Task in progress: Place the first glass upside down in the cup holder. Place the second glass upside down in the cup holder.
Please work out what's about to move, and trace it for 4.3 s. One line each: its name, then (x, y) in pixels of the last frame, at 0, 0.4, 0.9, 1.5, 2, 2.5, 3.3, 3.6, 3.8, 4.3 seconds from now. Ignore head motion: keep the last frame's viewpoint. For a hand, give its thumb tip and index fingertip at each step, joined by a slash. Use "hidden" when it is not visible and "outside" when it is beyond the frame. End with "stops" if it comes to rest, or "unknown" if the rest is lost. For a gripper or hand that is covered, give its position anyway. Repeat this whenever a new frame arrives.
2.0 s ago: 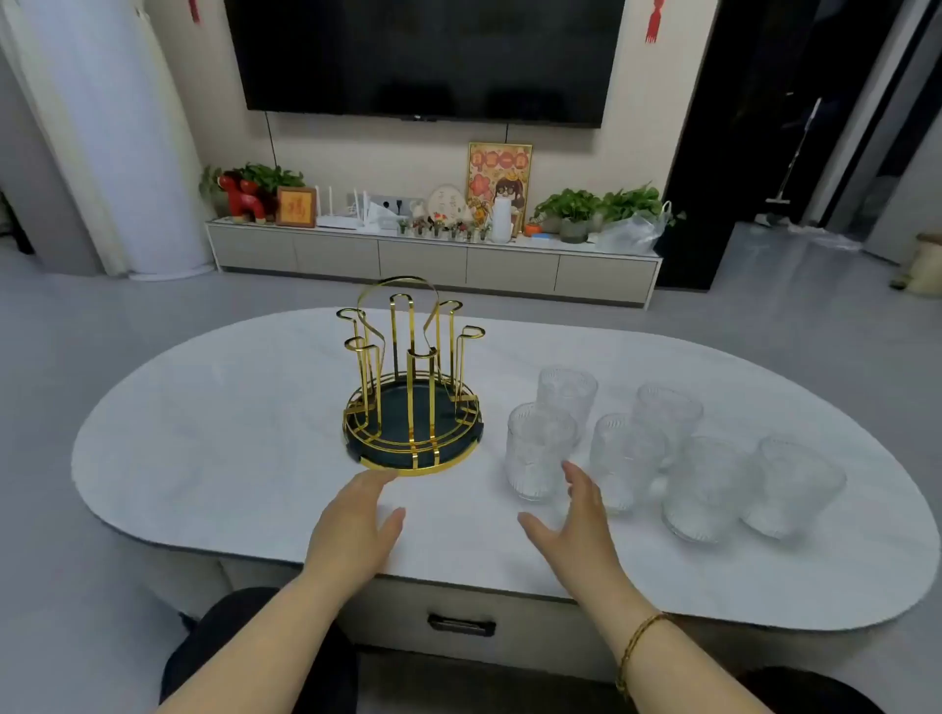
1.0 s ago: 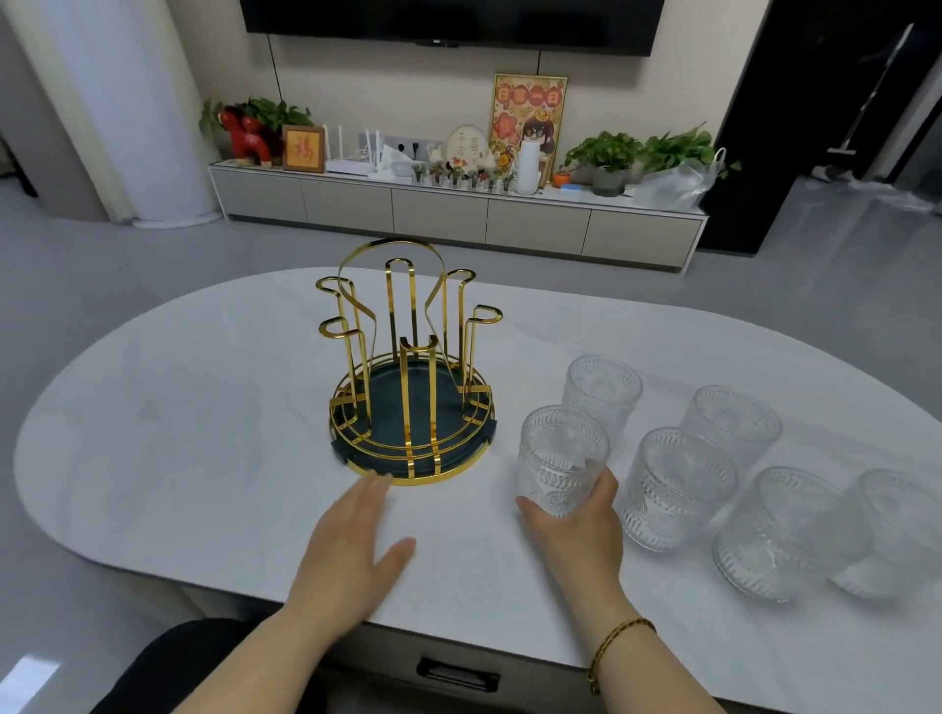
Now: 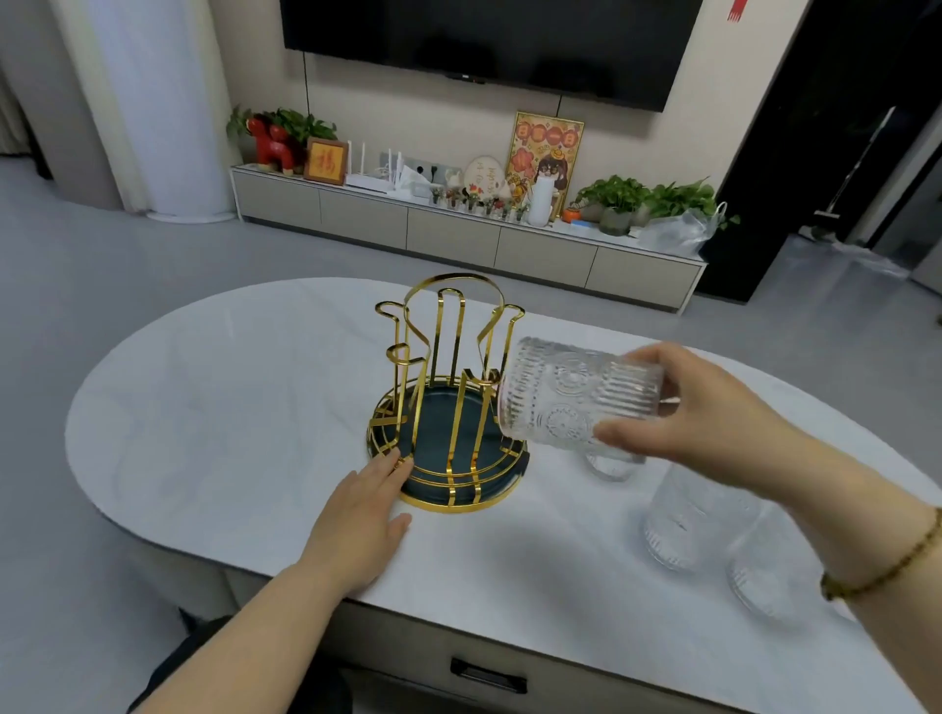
clear ribbed glass: (580, 397) (505, 373) (469, 392) (475, 413) (476, 411) (464, 412) stops
clear ribbed glass: (615, 453) (615, 453) (615, 453) (615, 453) (615, 453) (615, 453) (623, 428) (617, 426) (614, 430) (619, 396)
left hand: (410, 500)/(410, 442) (396, 489)/(398, 435) (396, 493)/(399, 436) (401, 497)/(400, 435) (406, 494)/(403, 435) (463, 539)/(462, 476) (462, 544)/(445, 477) (455, 539)/(438, 475) (444, 537)/(437, 471) (445, 536)/(439, 465)
right hand: (590, 434)/(605, 365) (501, 374)/(525, 294) (451, 383)/(472, 316) (442, 387)/(459, 334) (455, 376)/(475, 316) (626, 493)/(631, 476) (580, 445)/(660, 442) (578, 444)/(637, 441) (578, 445)/(625, 439) (591, 415)/(627, 407)

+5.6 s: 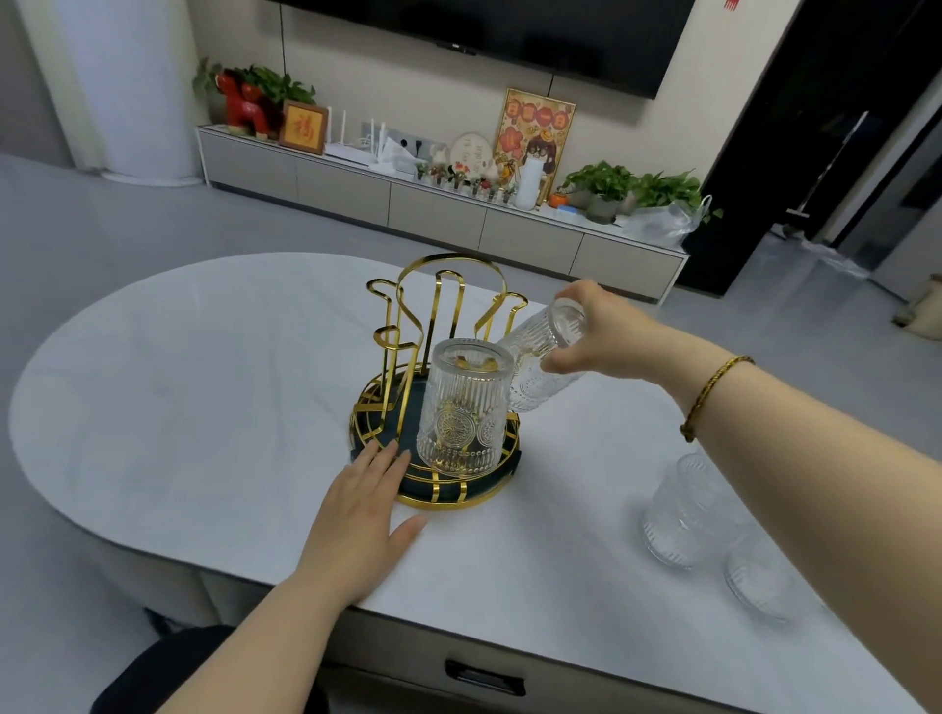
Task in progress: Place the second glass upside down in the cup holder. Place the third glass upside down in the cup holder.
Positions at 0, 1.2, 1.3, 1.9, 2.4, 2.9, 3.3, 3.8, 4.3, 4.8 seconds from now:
clear ribbed glass: (539, 355) (529, 376) stops
clear ribbed glass: (693, 509) (693, 509) (693, 509) (693, 509) (691, 500) (678, 486) (665, 360) (579, 268) (513, 290) (501, 314)
left hand: (425, 499)/(406, 432) (431, 495)/(408, 430) (432, 497)/(410, 431) (486, 553)/(473, 481) (482, 555)/(472, 482) (437, 535)/(430, 469) (406, 480)/(389, 433) (409, 466)/(383, 421) (410, 459)/(382, 415) (411, 457)/(383, 411)
right hand: (534, 360)/(549, 293) (539, 373)/(554, 297) (575, 389)/(590, 317) (662, 575)/(708, 550) (636, 519)/(739, 508) (634, 505)/(696, 489) (654, 385)/(700, 369) (573, 259)/(614, 222) (499, 281)/(518, 238) (484, 314)/(482, 279)

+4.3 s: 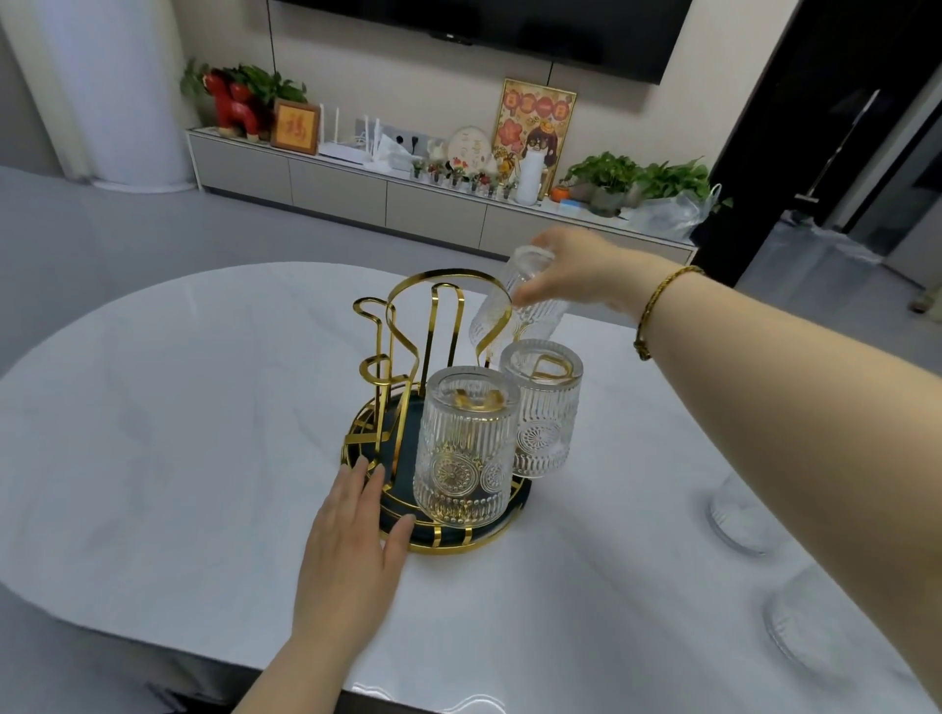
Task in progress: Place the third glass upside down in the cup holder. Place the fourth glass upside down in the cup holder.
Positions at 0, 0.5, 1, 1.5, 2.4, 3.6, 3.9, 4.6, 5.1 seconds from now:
clear ribbed glass: (518, 306) (506, 333) (500, 332) (511, 331) stops
clear ribbed glass: (821, 621) (821, 621) (821, 621) (821, 621) (821, 621) (813, 492) (700, 346) (481, 214) (437, 292)
left hand: (407, 504)/(375, 452) (408, 502)/(376, 447) (417, 501)/(378, 450) (414, 503)/(380, 451) (548, 640)/(527, 566) (385, 541)/(395, 503) (369, 520)/(364, 456) (366, 488)/(364, 431) (368, 483)/(362, 427)
right hand: (503, 298)/(522, 246) (486, 334)/(484, 293) (484, 337)/(480, 287) (503, 323)/(511, 269) (803, 680)/(857, 661) (775, 523)/(790, 485) (699, 371)/(710, 336) (465, 196)/(495, 161) (415, 273)/(429, 233)

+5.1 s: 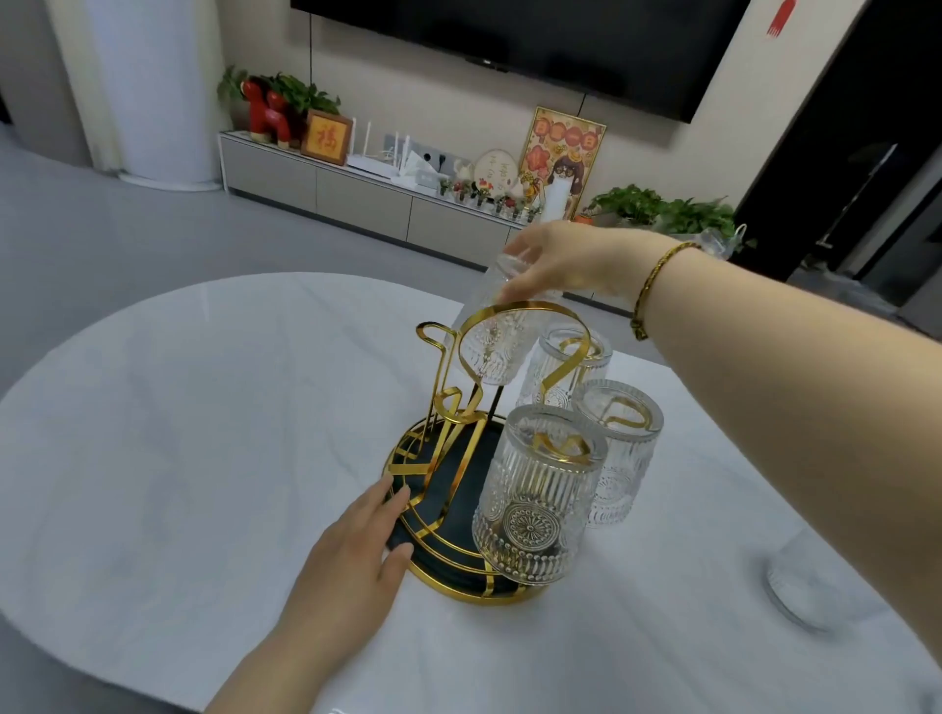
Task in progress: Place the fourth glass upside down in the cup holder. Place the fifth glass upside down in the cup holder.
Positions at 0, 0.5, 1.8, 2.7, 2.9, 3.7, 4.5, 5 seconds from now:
clear ribbed glass: (497, 322) (492, 367) (505, 358) stops
clear ribbed glass: (820, 580) (820, 580) (820, 580) (834, 565) (829, 563) (912, 370) (437, 257) (420, 283)
left hand: (411, 524)/(405, 460) (416, 524)/(408, 458) (524, 653)/(532, 607) (614, 701)/(605, 632) (610, 702)/(602, 636) (460, 613)/(452, 537) (456, 614)/(439, 515) (456, 613)/(444, 516)
right hand: (481, 301)/(491, 259) (482, 345)/(473, 303) (882, 519)/(855, 494) (780, 588)/(876, 573) (782, 582)/(857, 582) (926, 425)/(912, 359) (424, 247)/(440, 155) (390, 284)/(408, 191)

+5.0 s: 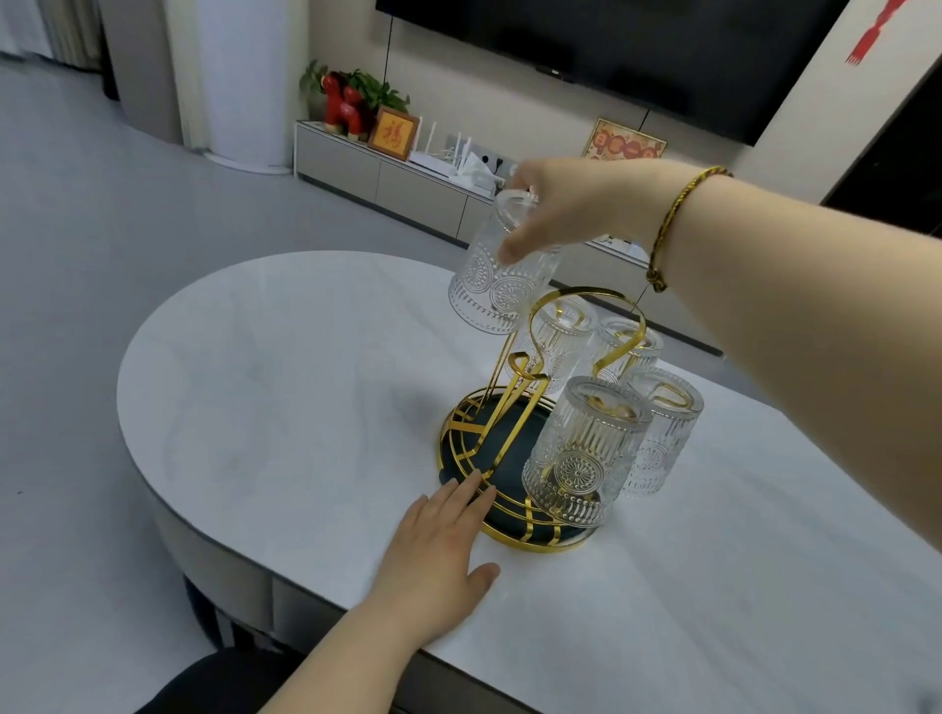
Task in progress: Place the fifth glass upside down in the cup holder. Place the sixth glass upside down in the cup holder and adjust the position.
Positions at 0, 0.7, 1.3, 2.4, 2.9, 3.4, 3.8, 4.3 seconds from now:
clear ribbed glass: (503, 264) (486, 347) stops
clear ribbed glass: outside outside outside outside outside (905, 653) (835, 507) (659, 323)
left hand: (500, 547)/(496, 467) (494, 550)/(496, 472) (497, 547)/(499, 472) (615, 648)/(607, 600) (616, 648)/(607, 597) (604, 647)/(607, 607) (476, 563)/(477, 519) (497, 551)/(486, 473)
right hand: (485, 259)/(503, 186) (473, 352)/(471, 288) (547, 322)/(545, 262) outside outside (922, 692)/outside (878, 587)/(926, 505) (684, 377)/(709, 268)

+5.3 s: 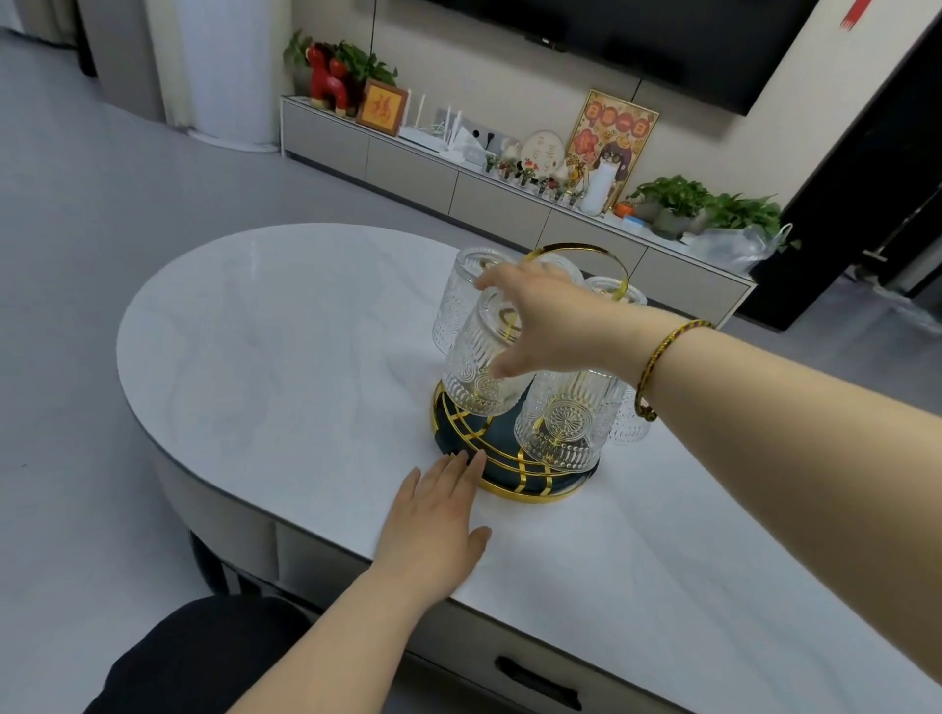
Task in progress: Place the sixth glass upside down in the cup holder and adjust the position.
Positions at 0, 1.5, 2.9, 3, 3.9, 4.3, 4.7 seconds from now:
clear ribbed glass: (631, 408) (631, 408) (631, 408) (631, 408) (640, 383) (654, 389) (653, 388)
left hand: (487, 510)/(479, 435) (506, 505)/(493, 433) (506, 506)/(494, 435) (506, 505)/(494, 435) (515, 506)/(510, 437) stops
right hand: (480, 369)/(468, 276) (559, 387)/(564, 303) (489, 343)/(516, 272) (489, 345)/(517, 273) (619, 368)/(644, 302) (641, 372)/(665, 313) (657, 362)/(673, 311)

